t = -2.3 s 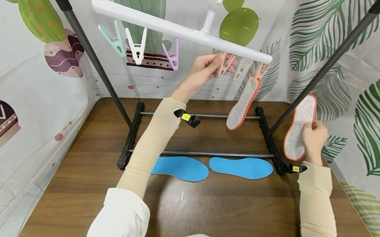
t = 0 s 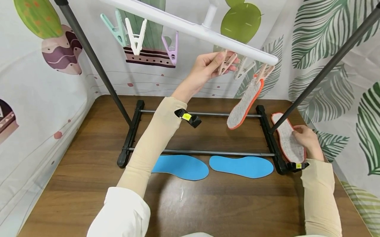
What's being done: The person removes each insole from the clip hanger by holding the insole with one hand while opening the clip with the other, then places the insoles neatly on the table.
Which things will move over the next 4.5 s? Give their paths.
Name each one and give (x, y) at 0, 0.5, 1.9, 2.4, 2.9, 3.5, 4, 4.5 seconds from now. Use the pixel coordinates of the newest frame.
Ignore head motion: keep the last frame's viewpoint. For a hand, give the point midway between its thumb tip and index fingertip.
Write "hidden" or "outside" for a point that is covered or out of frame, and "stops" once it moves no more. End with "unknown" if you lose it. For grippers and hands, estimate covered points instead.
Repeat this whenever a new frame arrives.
right hand: (297, 129) (297, 131) (312, 109) (303, 110) (282, 112) (256, 108) (248, 106) (254, 106)

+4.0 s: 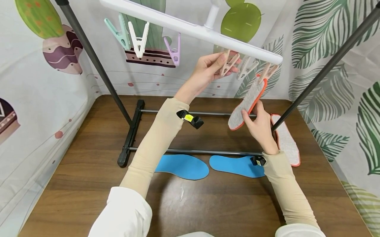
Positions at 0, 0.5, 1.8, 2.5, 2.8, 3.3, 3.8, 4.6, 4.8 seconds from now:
grey insole with orange rim: (248, 103) (253, 102) (257, 106) (253, 107) (251, 108) stops
left hand: (233, 54) (234, 54) (247, 84) (265, 77) (265, 75) (272, 74) (271, 71) stops
right hand: (248, 106) (254, 106) (258, 110) (254, 110) (252, 111) stops

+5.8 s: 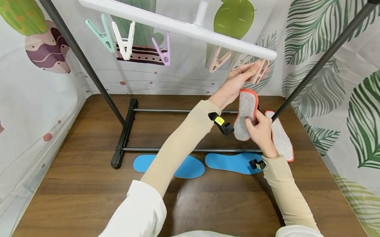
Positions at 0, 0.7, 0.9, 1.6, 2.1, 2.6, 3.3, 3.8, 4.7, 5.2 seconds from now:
grey insole with orange rim: (246, 115) (260, 112) (273, 109) (302, 110) (319, 110) (325, 111) (321, 114) (314, 117) (305, 124) (301, 126)
left hand: (264, 63) (268, 65) (268, 64) (272, 64) (270, 67) (268, 70) (262, 72) stops
right hand: (249, 115) (265, 113) (277, 111) (307, 109) (330, 108) (337, 110) (328, 113) (321, 116) (314, 119) (310, 120)

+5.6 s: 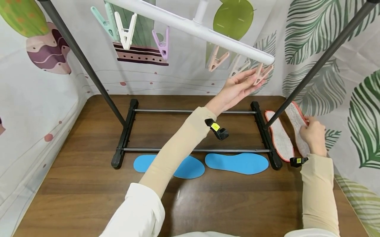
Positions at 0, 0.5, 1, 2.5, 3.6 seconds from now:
white hanger with pastel clips: (188, 25) (187, 25) (188, 27) (198, 30) (205, 31)
right hand: (309, 122) (307, 125) (306, 128) (334, 103) (278, 71)

